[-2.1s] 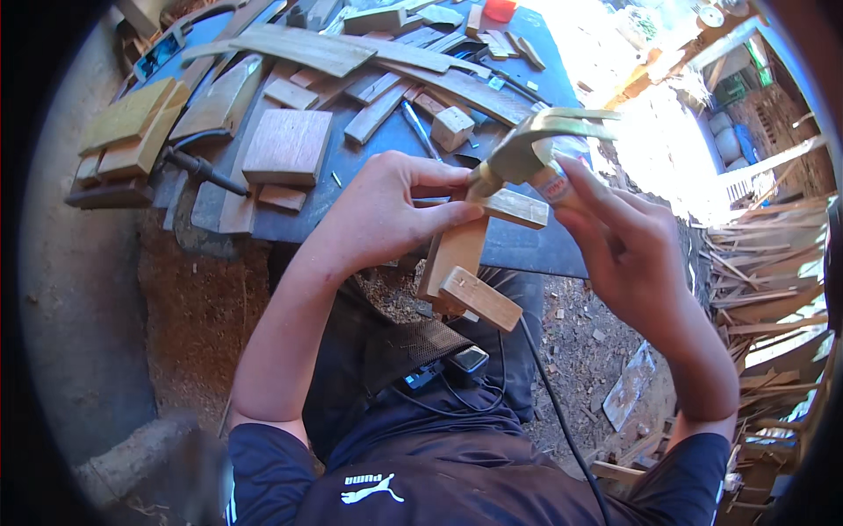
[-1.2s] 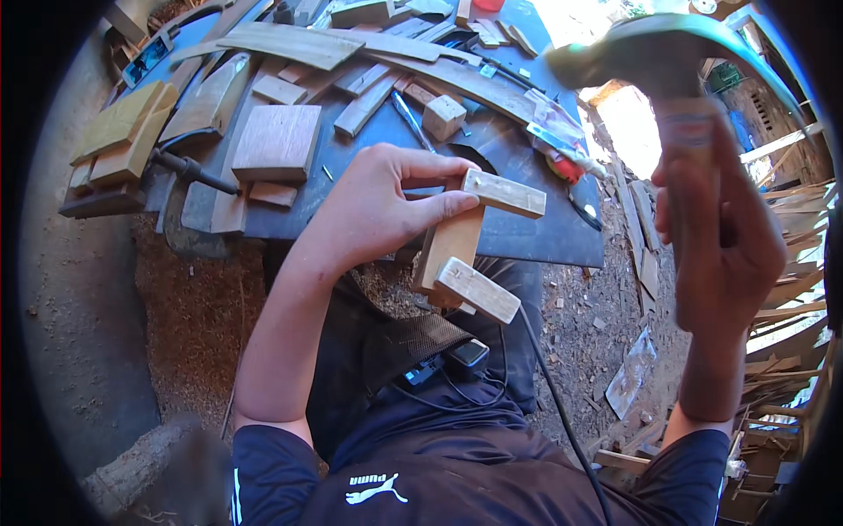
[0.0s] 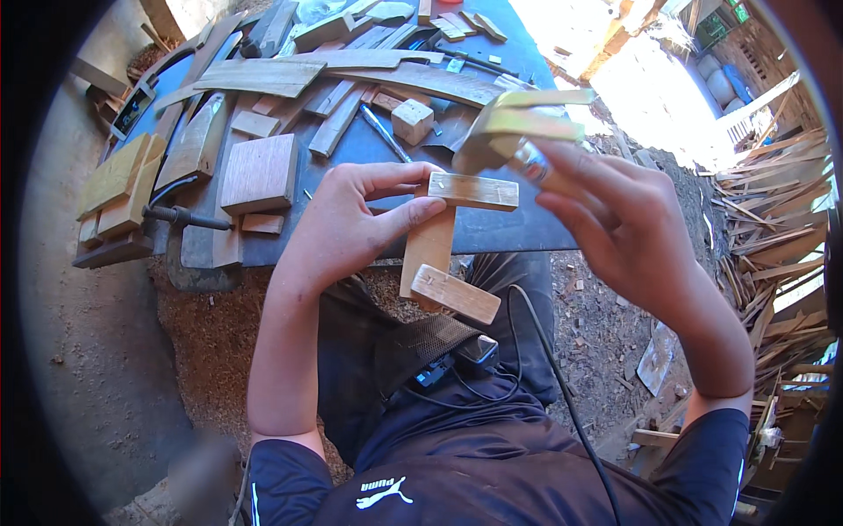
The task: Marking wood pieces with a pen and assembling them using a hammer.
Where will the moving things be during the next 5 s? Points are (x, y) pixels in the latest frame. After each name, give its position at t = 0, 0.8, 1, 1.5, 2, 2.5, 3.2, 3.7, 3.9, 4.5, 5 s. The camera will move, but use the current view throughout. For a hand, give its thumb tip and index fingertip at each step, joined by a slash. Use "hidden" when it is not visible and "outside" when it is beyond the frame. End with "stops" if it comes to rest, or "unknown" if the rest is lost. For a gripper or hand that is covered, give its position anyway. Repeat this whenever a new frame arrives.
claw hammer with wooden handle: (529, 155) (578, 203) (543, 179) stops
miniature wooden stool assembly: (437, 243) (447, 220) (450, 181) (351, 159) (351, 159) (353, 156) (359, 161) (359, 161) (359, 161) (359, 161) (351, 159)
small wooden leg piece: hidden hidden hidden hidden hidden hidden hidden hidden hidden (419, 90) (463, 75)
left hand: (439, 208)/(434, 174) (443, 197)/(496, 144) (414, 182)/(452, 161) (297, 305)/(301, 293) (396, 213)/(348, 210) (340, 222)/(315, 193) (262, 290)/(248, 278) (291, 233)/(280, 216) (276, 238)/(275, 217) (265, 252)/(264, 232) (334, 234)/(305, 200)
right hand: (546, 205)/(529, 144) (523, 173)/(517, 147) (506, 204)/(496, 184) (496, 212)/(484, 194) (483, 219)/(470, 202) (485, 221)/(474, 213) (489, 222)/(480, 220) (473, 141)/(472, 137) (422, 95)/(420, 96) (421, 105)/(417, 92) (453, 90)/(458, 64)

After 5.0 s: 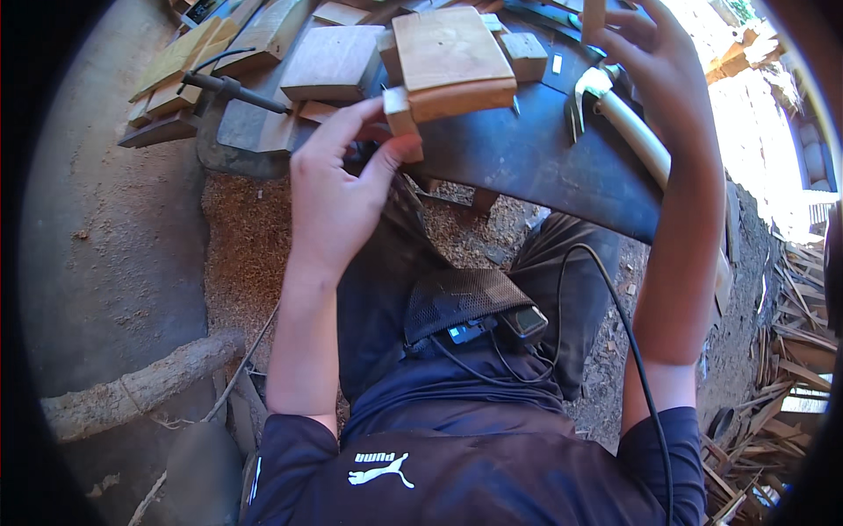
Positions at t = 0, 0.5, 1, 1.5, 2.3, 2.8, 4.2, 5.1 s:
small wooden leg piece: (594, 18) (508, 108) (513, 108) (513, 103) (516, 105) (521, 101) (514, 111) (518, 103)
right hand: (581, 29)/(590, 8) (514, 108)/(515, 72) (523, 110)/(522, 68) (520, 111)/(519, 67) (520, 119)/(524, 67) (512, 114)/(544, 86) (524, 127)/(530, 111) (526, 118)/(538, 93)

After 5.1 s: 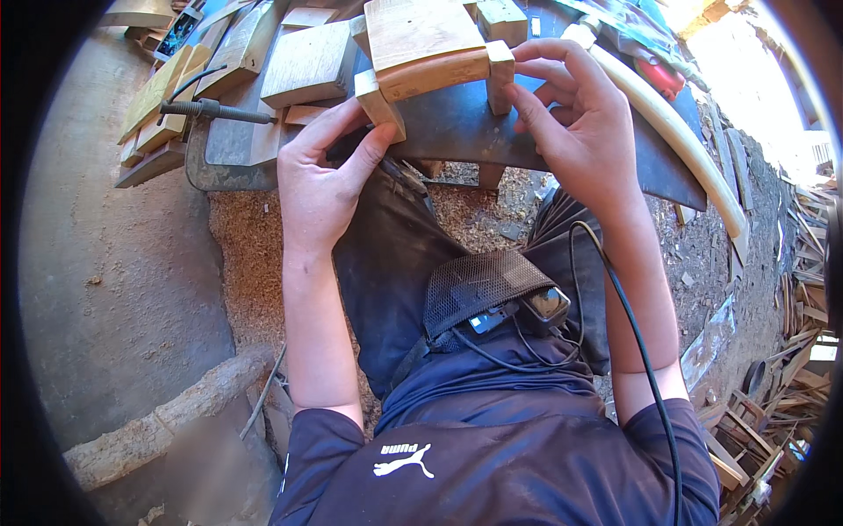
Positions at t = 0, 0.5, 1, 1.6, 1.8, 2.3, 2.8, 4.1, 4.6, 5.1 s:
miniature wooden stool assembly: (425, 43) (441, 40) (477, 35) (452, 38) (443, 40) (419, 45) (413, 45) (420, 58) (414, 50) (412, 50)
small wooden leg piece: (499, 76) (578, 74) (550, 108) (530, 59) (538, 103) (502, 66) (488, 71) stops
left hand: (390, 129)/(374, 94) (413, 124)/(390, 79) (440, 133)/(409, 78) (427, 129)/(395, 78) (421, 133)/(394, 85) (392, 129)/(378, 87) (390, 124)/(374, 83) stops
right hand: (511, 91)/(519, 62) (534, 47)/(546, 48) (512, 28)/(512, 30) (493, 15)/(491, 42) (510, 42)/(508, 47) (511, 88)/(507, 43) (493, 76)/(491, 43) (509, 99)/(496, 60) (505, 97)/(500, 61) (503, 96)/(494, 54)

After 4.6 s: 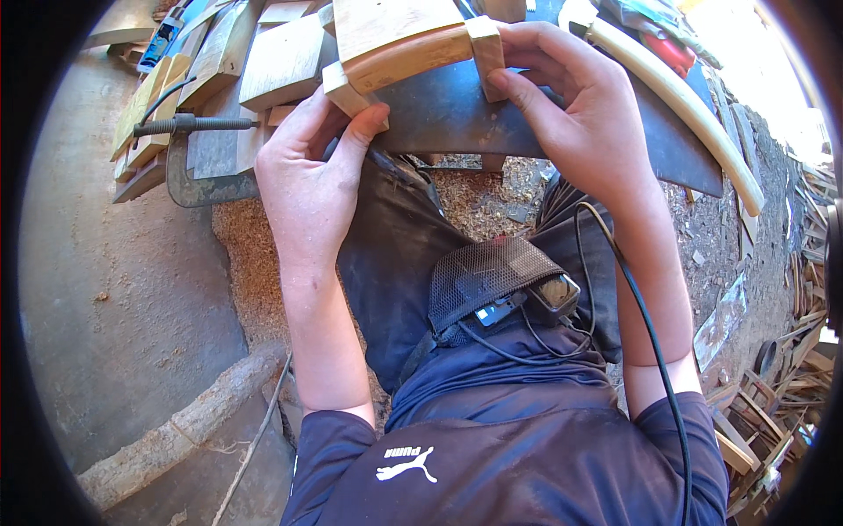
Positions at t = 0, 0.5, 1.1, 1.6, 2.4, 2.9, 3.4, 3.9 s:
small wooden leg piece: (487, 58) (483, 55) (537, 51) (658, 113) (646, 138) (663, 136) hidden hidden
left hand: (382, 113)/(362, 73) (380, 110)/(363, 72) (387, 119)/(362, 82) (363, 123)/(289, 85) (334, 192)/(315, 185) (601, 16)/(593, 2) (511, 21)/outside outside
right hand: (502, 77)/(493, 39) (499, 77)/(486, 32) (562, 59)/outside (630, 131)/(660, 54) (636, 150)/(659, 108) (644, 148)/(666, 94) (737, 200)/(761, 191) (686, 172)/(717, 170)

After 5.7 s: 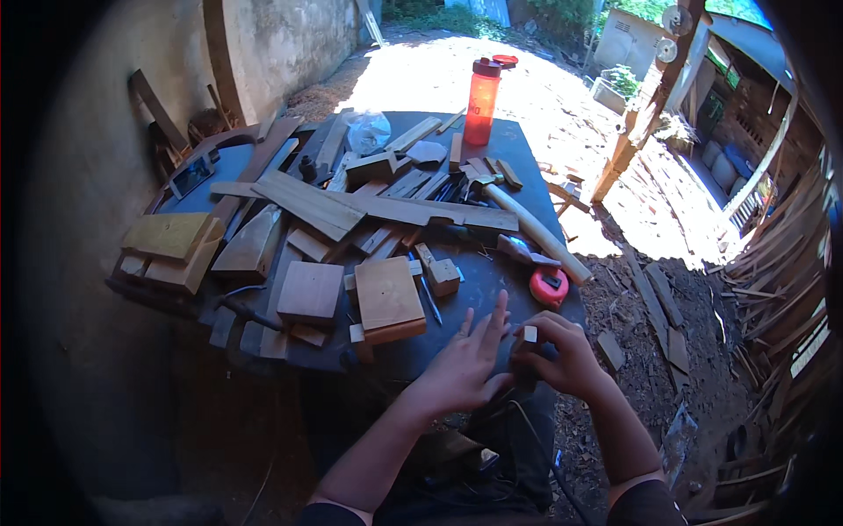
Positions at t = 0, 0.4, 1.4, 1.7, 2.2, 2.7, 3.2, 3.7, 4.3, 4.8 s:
small wooden leg piece: (528, 342) (513, 348) (531, 313) (533, 313) (539, 319) (565, 330) (542, 308) (543, 317) (543, 308) (541, 335)
dark sandpaper sheet: (507, 355) (499, 367) (519, 355) (518, 361) (522, 360) (521, 357) (529, 353) (529, 356) (528, 353) (521, 358)
left hand: (513, 379)/(506, 297) (501, 380)/(497, 295) (507, 380)/(500, 291) (505, 383)/(496, 294) (505, 384)/(498, 297) (509, 384)/(520, 337) (504, 362)/(516, 324) stops
right hand: (525, 350)/(527, 327) (508, 368)/(510, 340) (530, 328)/(529, 302) (527, 326)/(528, 308) (531, 335)/(533, 319) (552, 342)/(556, 322) (534, 322)/(535, 306) (531, 336)/(533, 319) (534, 324)/(535, 311) (529, 352)/(529, 339)

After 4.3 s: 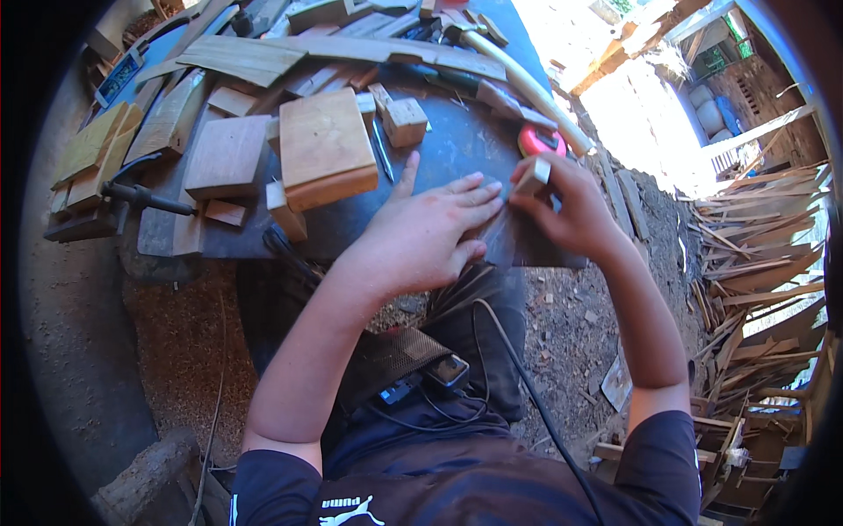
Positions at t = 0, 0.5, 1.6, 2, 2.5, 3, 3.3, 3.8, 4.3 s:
small wooden leg piece: (532, 180) (530, 213) (544, 184) (548, 195) (557, 197) hidden (765, 261) (738, 291) (695, 333)
dark sandpaper sheet: (511, 234) (502, 240) (492, 219) stops
left hand: (475, 248)/(497, 198) (478, 246)/(503, 199) (468, 223)/(474, 200) (470, 206)/(442, 213) (475, 191)/(443, 214) (467, 215)/(441, 238) (462, 226)/(431, 241) (466, 228)/(440, 238) (461, 228)/(437, 237)
right hand: (519, 199)/(523, 182) (512, 232)/(514, 215) (545, 178)/(543, 155) (548, 179)/(544, 181) (549, 175)/(550, 177) unknown

